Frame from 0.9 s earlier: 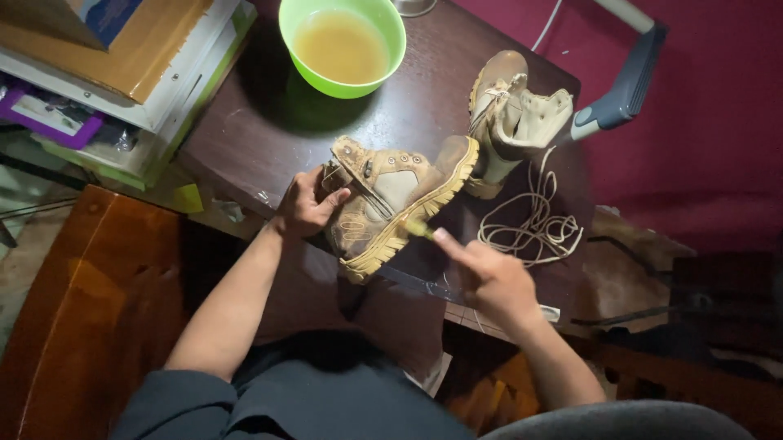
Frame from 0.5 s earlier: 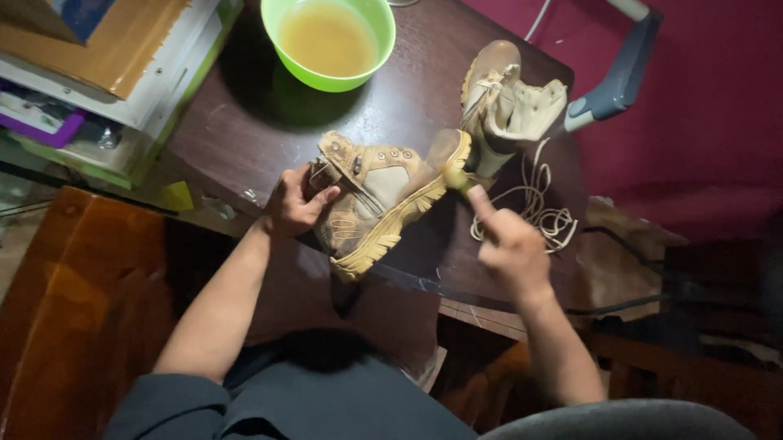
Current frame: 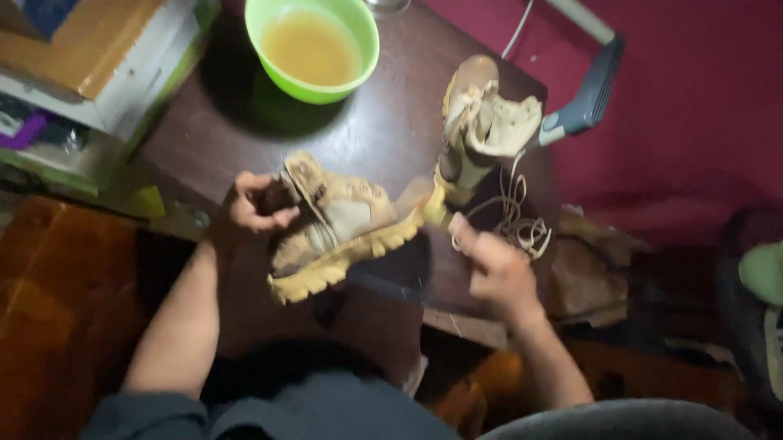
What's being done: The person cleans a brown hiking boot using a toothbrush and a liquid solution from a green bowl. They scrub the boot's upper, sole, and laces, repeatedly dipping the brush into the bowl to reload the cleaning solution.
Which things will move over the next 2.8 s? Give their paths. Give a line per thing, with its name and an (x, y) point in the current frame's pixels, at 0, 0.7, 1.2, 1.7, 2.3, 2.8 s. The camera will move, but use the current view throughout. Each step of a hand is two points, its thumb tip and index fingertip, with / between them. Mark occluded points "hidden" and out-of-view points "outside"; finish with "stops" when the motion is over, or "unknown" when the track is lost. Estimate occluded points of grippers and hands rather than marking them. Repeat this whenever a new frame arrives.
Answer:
unlaced brown hiking boot: (343, 235) (340, 229) (349, 222) (369, 205) (358, 183) (359, 182)
yellowish toothbrush: (445, 219) (451, 203) (429, 229) (385, 260) (369, 277) (363, 280)
left hand: (294, 220)/(283, 207) (294, 223)/(286, 213) (308, 206)/(294, 207) (335, 208)/(306, 220) (327, 196)/(297, 218) (319, 194)/(311, 209)
right hand: (473, 260)/(450, 222) (477, 248)/(462, 211) (459, 273)/(438, 232) (421, 302)/(392, 262) (413, 311)/(381, 282) (416, 301)/(373, 284)

